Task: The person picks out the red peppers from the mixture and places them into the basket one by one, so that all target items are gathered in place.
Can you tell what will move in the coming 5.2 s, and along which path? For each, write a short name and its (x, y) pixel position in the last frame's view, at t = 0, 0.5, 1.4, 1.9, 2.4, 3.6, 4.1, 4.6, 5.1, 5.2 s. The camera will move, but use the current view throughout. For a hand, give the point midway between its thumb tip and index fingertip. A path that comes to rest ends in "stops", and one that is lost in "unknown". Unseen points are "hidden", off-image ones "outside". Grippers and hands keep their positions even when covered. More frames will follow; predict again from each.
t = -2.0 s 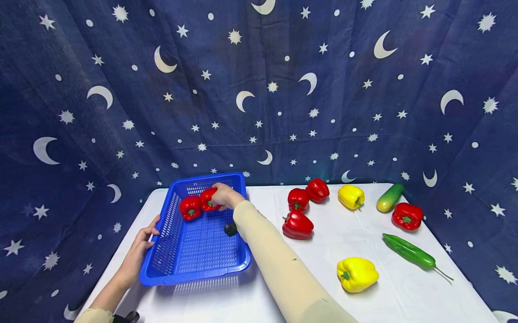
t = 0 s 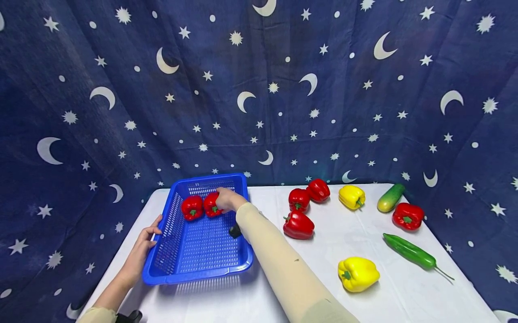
right hand: (218, 199) (217, 196) (215, 190) (232, 189) (254, 191) (299, 215) (302, 218) (303, 220) (299, 224) (300, 224)

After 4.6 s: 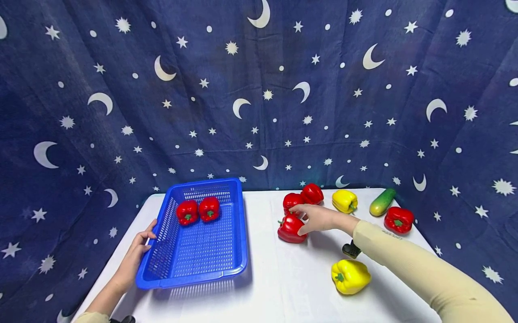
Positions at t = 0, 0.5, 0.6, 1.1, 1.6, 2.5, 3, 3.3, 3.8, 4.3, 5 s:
large red bell pepper: (292, 229) (292, 229) (292, 229) (294, 231) (294, 231) (292, 232) (286, 236) stops
right hand: (297, 223) (293, 227) (294, 227) (297, 229) (296, 229) (292, 229) (286, 231) (288, 233) (285, 236) stops

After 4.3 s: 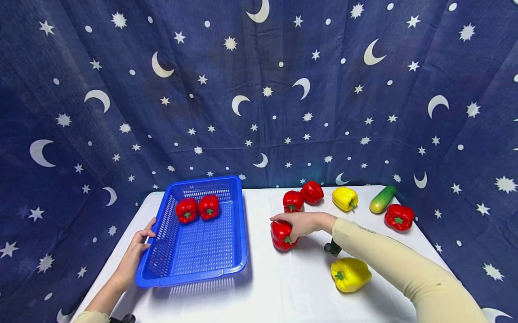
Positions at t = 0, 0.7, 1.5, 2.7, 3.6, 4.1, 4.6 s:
large red bell pepper: (284, 235) (284, 235) (284, 235) (285, 222) (282, 207) (274, 203) (261, 202)
right hand: (283, 234) (283, 234) (283, 234) (286, 220) (283, 205) (275, 200) (262, 199)

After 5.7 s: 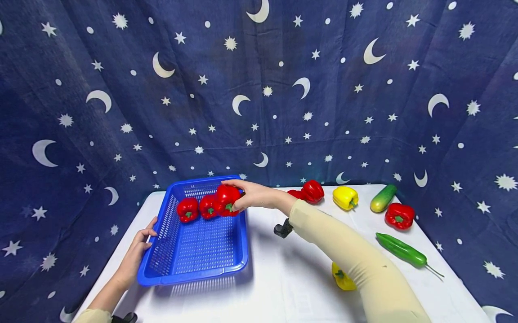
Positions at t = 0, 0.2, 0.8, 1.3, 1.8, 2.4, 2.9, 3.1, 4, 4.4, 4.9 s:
large red bell pepper: (227, 200) (220, 200) (204, 195) (197, 197) (188, 212) (187, 225) (187, 231) stops
right hand: (228, 197) (220, 196) (203, 195) (196, 196) (188, 209) (187, 223) (187, 230) (186, 230) (187, 229) (188, 225) (199, 212)

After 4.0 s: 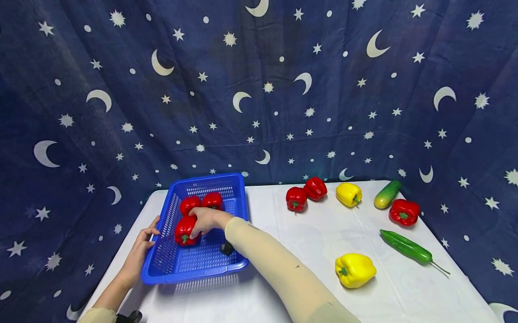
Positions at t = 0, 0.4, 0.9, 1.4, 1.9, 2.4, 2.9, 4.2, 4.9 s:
right hand: (190, 227) (190, 224) (200, 211) (228, 198) (259, 184) (286, 179) (307, 180) (305, 196) (302, 198)

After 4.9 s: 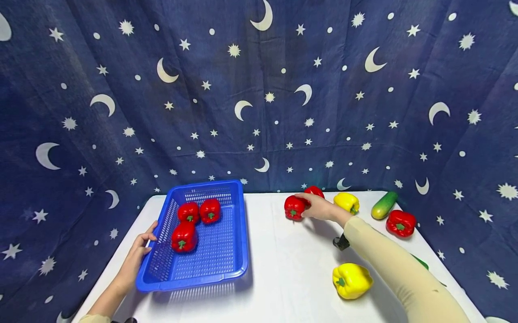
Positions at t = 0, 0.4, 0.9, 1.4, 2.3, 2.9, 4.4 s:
red bell pepper: (295, 208) (296, 208) (296, 208) (289, 219) stops
right hand: (301, 206) (298, 206) (298, 207) (292, 217) stops

